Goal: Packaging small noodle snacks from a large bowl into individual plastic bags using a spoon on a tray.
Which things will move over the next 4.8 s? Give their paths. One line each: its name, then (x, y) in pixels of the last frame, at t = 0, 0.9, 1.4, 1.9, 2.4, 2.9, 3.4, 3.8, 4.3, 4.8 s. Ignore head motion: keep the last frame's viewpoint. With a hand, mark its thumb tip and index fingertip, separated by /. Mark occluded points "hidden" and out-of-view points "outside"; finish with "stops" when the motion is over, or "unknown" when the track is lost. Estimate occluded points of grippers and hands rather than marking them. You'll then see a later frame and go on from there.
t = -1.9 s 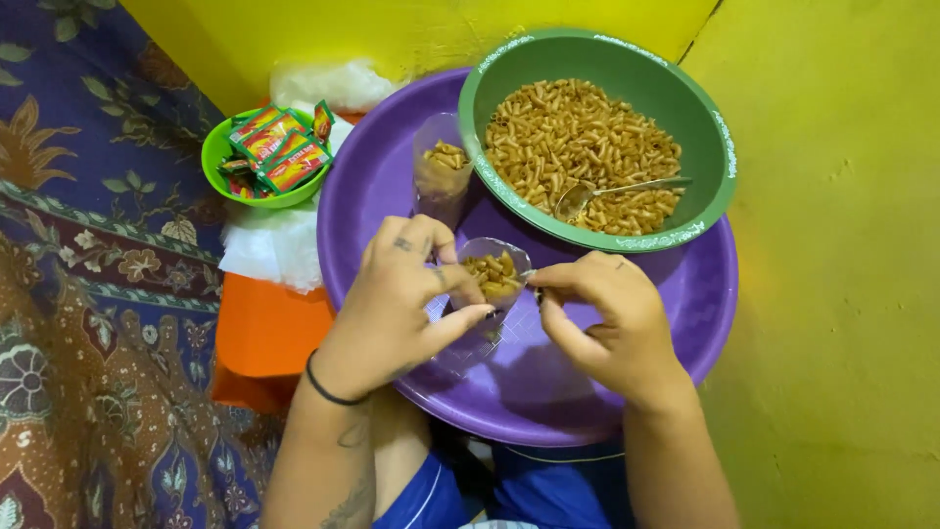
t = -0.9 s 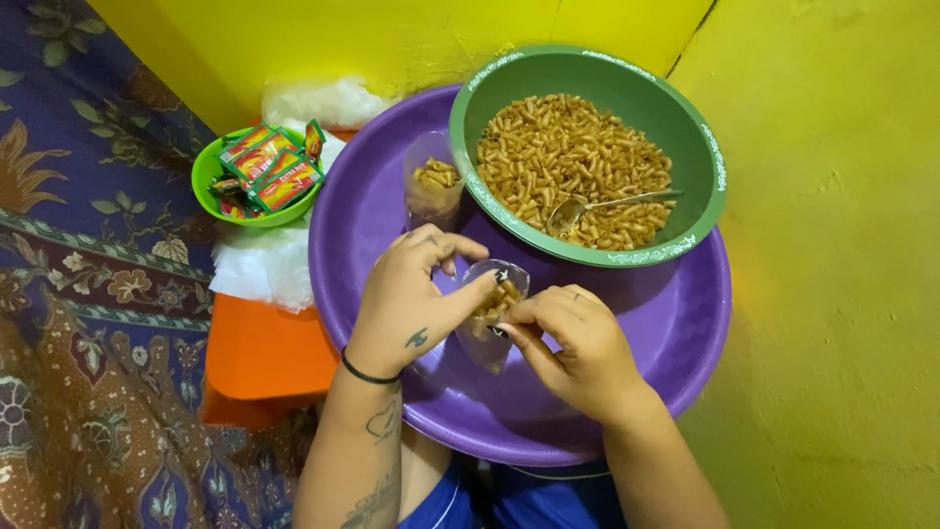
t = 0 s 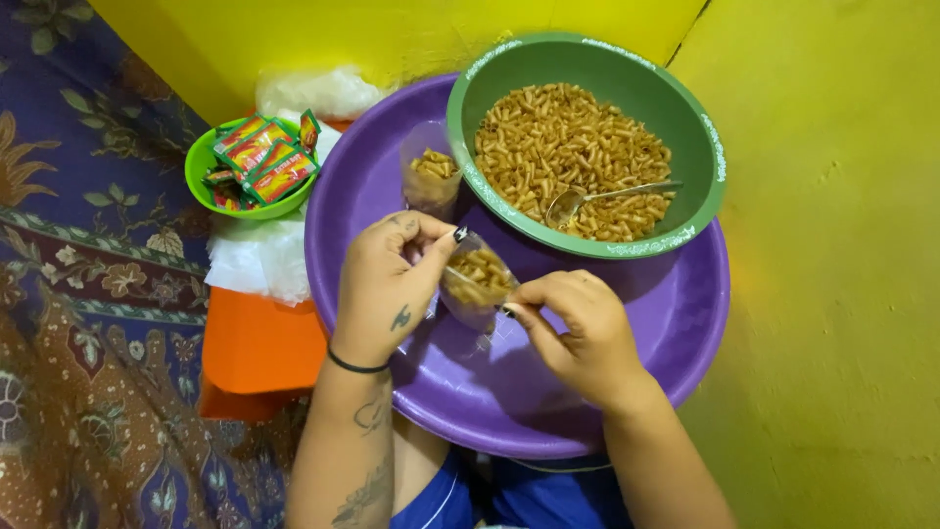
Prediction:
clear bag full of noodle snacks: (476, 287) (379, 205) (383, 211) (374, 211) stops
small clear plastic bag: hidden hidden hidden hidden hidden (268, 306) (476, 363) (528, 322) (497, 336) (503, 334)
left hand: (450, 247)/(454, 246) (352, 146)/(357, 147) (364, 194)/(327, 149) (361, 223)/(362, 179) (286, 282)/(281, 261) (286, 315)/(281, 307) (453, 325)/(451, 339) (538, 360)/(492, 294) (485, 302)/(478, 333) (488, 300)/(479, 345)
right hand: (512, 300)/(511, 306) (408, 225)/(403, 218) (407, 227)/(405, 222) (411, 236)/(396, 196) (454, 318)/(446, 303) (502, 360)/(501, 357) (490, 353)/(494, 327) (554, 306)/(573, 278) (513, 322)/(514, 321) (530, 315)/(523, 314)

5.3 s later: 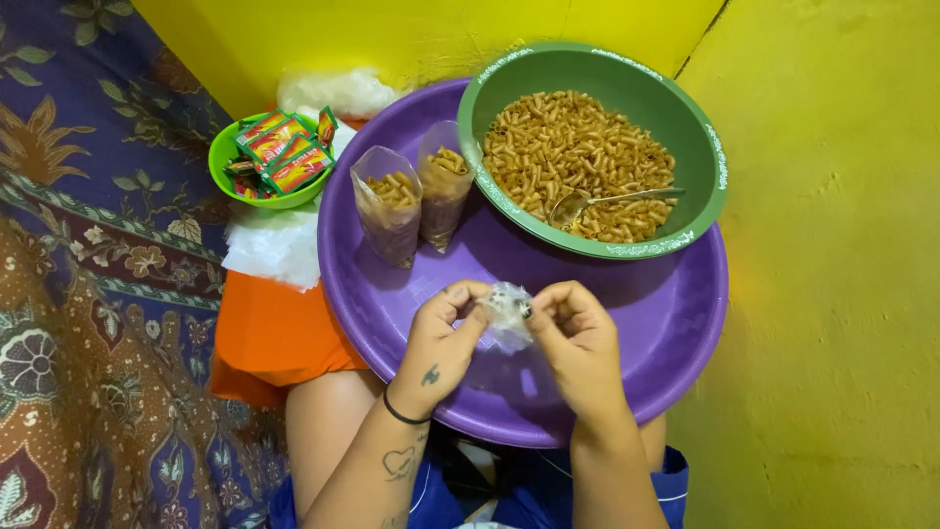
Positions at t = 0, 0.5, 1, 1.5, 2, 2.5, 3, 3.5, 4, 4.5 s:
small clear plastic bag: (504, 317) (528, 325) (498, 317) (526, 327) (501, 332) (498, 327) (509, 327) (499, 337) (523, 325) (511, 332)
left hand: (493, 312)/(501, 303) (511, 325)/(511, 339) (495, 316)/(470, 316) (503, 351)/(502, 325) (489, 319)/(472, 320) (489, 311)/(482, 294) (489, 331)/(495, 328) (492, 316)/(469, 342) (493, 335)/(480, 330) (497, 336)/(498, 311)
right hand: (524, 309)/(530, 310) (547, 310)/(543, 309) (504, 332)/(511, 323) (553, 308)/(579, 346) (498, 349)/(527, 350) (504, 350)/(511, 322) (531, 328)/(538, 317) (512, 339)/(538, 331) (543, 325)/(572, 331) (528, 336)/(546, 344)

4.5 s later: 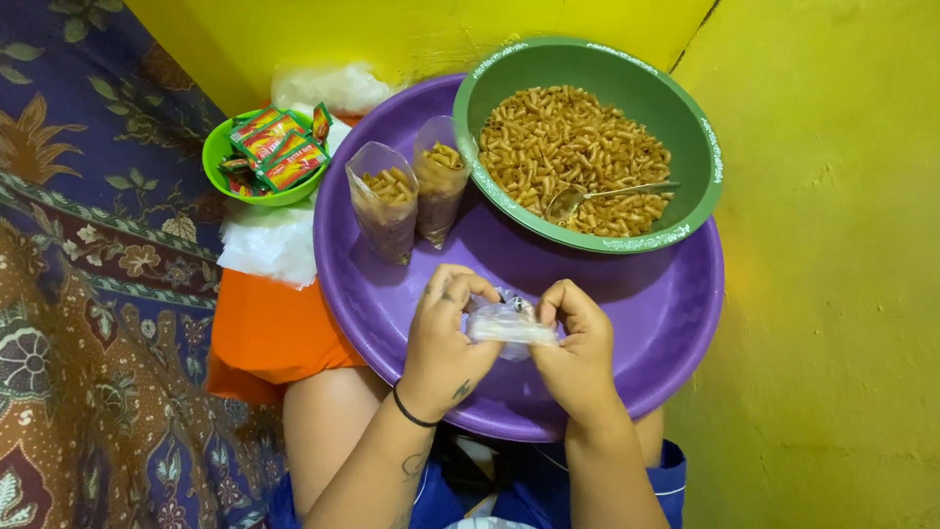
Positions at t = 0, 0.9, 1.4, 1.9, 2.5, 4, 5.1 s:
left hand: (495, 329)/(496, 303) (505, 333)/(495, 326) (499, 309)/(488, 295) (489, 323)/(474, 291) (477, 299)/(487, 277) (482, 324)/(520, 313) (474, 312)/(506, 296)
right hand: (526, 329)/(545, 336) (526, 314)/(545, 322) (532, 314)/(558, 352) (523, 318)/(540, 323) (533, 327)/(551, 301) (535, 311)/(554, 303) (532, 322)/(512, 306)

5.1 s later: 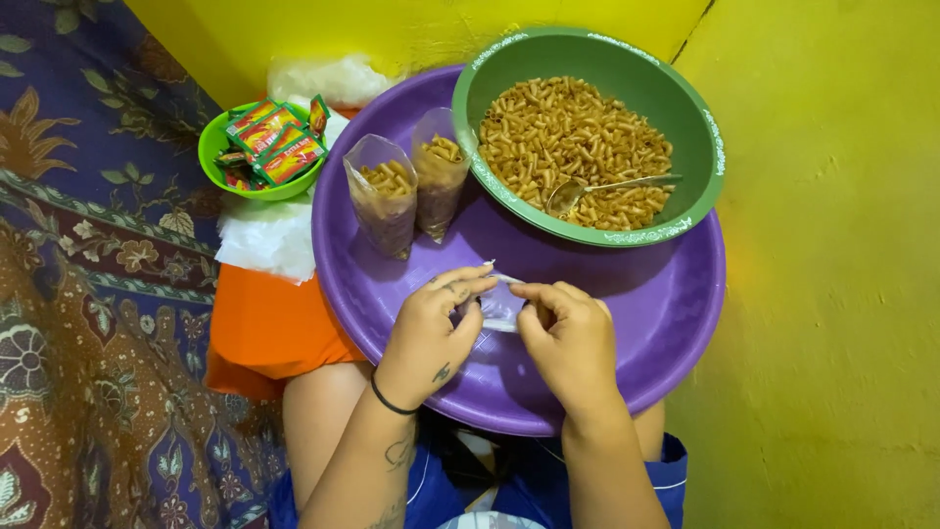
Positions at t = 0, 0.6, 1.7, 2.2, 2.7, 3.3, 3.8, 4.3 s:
small clear plastic bag: (499, 303) (497, 300) (489, 291) (488, 298) (485, 273) (484, 278) (484, 287) (485, 294)
metal spoon: (604, 185) (604, 185) (599, 185) (601, 161) (592, 168) (606, 175) (601, 205) (542, 252)
left hand: (470, 306)/(502, 289) (468, 299)/(496, 275) (467, 303)/(479, 274) (460, 306)/(486, 272) (456, 274)/(492, 253) (457, 277)/(490, 255) (455, 285)/(486, 262) (458, 286)/(488, 259)
right hand: (530, 314)/(509, 299) (522, 318)/(501, 298) (644, 193)/(642, 186) (639, 138)/(631, 138) (632, 153)/(623, 156) (659, 144)/(652, 150) (668, 163)/(663, 166) (580, 222)/(573, 224)

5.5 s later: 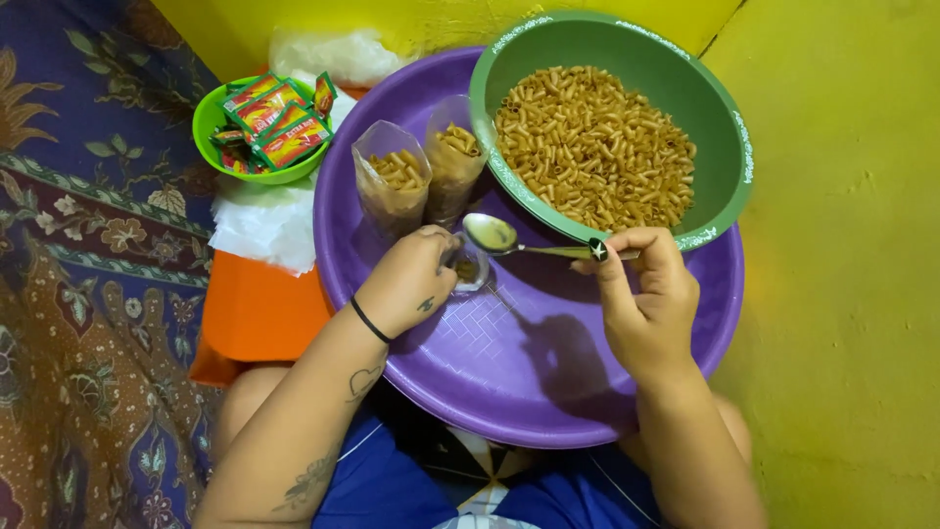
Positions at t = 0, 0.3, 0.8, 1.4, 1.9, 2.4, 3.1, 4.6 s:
small clear plastic bag: (466, 270) (472, 272) (475, 275) (477, 279) (480, 288) (488, 304) (487, 306) (490, 291)
metal spoon: (540, 248) (539, 249) (510, 241) (531, 273) (548, 288) (523, 301) (533, 294) (638, 183)
left hand: (445, 269)/(462, 252) (450, 275)/(470, 253) (454, 276)/(471, 257) (457, 273)/(472, 257) (457, 291)/(482, 269) (460, 303)/(492, 279) (467, 294)/(471, 290) (467, 296)/(504, 271)
right hand: (601, 248)/(602, 251) (543, 258)/(553, 258) (538, 261)/(534, 257) (572, 304)/(572, 301) (591, 307)/(594, 311) (547, 298)/(543, 273) (555, 294)/(561, 317) (681, 191)/(667, 181)

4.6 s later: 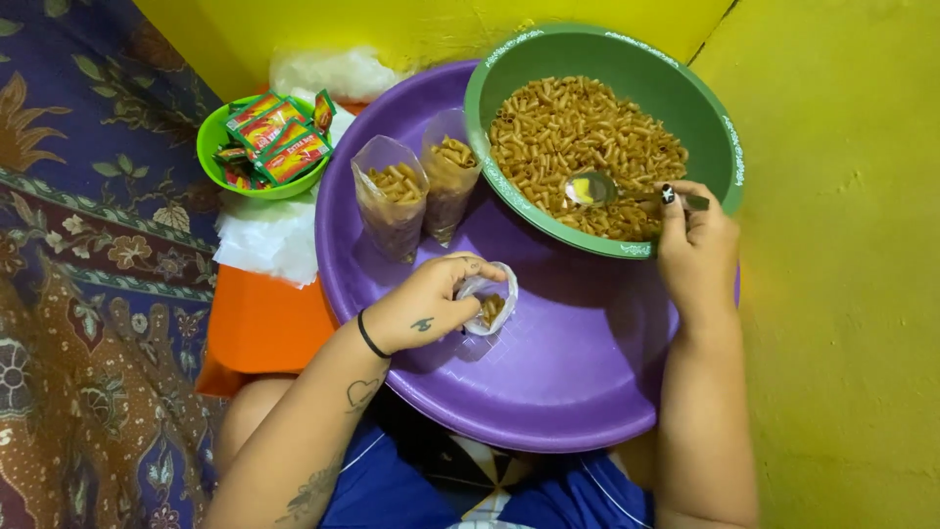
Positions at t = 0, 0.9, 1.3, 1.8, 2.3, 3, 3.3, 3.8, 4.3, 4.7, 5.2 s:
small clear plastic bag: (489, 301) (490, 302) (482, 296) (477, 295) (488, 297) (480, 316) (478, 320) (489, 312) (490, 294) stops
metal spoon: (632, 194) (610, 209) (619, 205) (548, 286) (538, 280) (527, 313) (523, 315) (526, 310) (666, 170) (618, 203) (601, 220)
left hand: (467, 306)/(503, 281) (468, 309)/(503, 281) (461, 303)/(493, 277) (469, 304)/(500, 276) (465, 302)/(498, 272) (465, 308)/(476, 295) (464, 308)/(484, 298) (465, 307)/(504, 293) (466, 305)/(502, 265) stops
right hand: (673, 202)/(659, 192) (663, 201)/(663, 199) (688, 203)/(687, 203) (582, 281)/(576, 271) (582, 295)/(557, 287) (551, 311)/(556, 333) (543, 318)/(546, 338) (548, 308)/(550, 330) (720, 185)/(712, 177) (657, 208)/(645, 204) (637, 216)/(630, 220)

